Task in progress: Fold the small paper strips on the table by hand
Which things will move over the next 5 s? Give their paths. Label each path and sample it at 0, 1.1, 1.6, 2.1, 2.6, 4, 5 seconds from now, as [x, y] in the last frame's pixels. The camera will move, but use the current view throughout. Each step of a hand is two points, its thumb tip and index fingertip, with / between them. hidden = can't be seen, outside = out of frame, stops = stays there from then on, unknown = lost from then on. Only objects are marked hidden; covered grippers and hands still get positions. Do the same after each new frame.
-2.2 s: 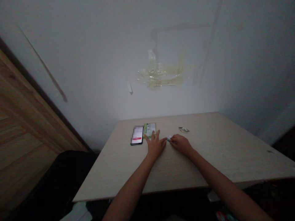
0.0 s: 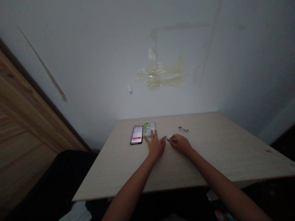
left hand: [166, 140]/[166, 136] [166, 143]/[166, 142] [165, 142]/[166, 140] [166, 143]/[167, 140] [166, 141]/[167, 137] [164, 140]/[163, 140] [167, 146]/[164, 141]

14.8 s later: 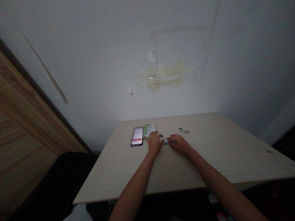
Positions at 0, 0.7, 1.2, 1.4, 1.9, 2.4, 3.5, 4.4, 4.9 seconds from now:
left hand: [164, 140]/[163, 137] [164, 143]/[167, 141] [164, 145]/[166, 140] [164, 145]/[166, 141] [164, 145]/[167, 141] [165, 146]/[167, 143] [165, 147]/[166, 141] [163, 142]/[164, 139] [163, 143]/[164, 138]

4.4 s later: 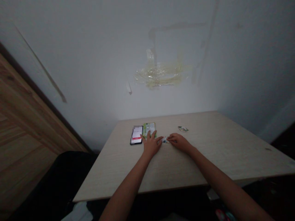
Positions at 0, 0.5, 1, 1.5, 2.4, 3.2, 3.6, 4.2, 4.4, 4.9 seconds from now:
left hand: [162, 141]/[163, 137] [162, 141]/[163, 137] [163, 142]/[165, 138] [166, 144]/[166, 140] [166, 147]/[168, 144] [164, 143]/[167, 140] [164, 143]/[166, 138] [165, 143]/[165, 137] [164, 144]/[166, 138] [165, 145]/[167, 142]

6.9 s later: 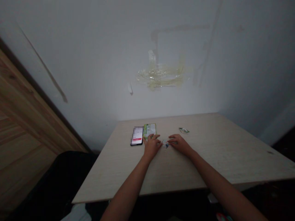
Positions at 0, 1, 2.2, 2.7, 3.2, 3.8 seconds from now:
left hand: [162, 144]/[162, 144] [162, 144]/[162, 144] [161, 141]/[162, 137] [163, 144]/[164, 141] stops

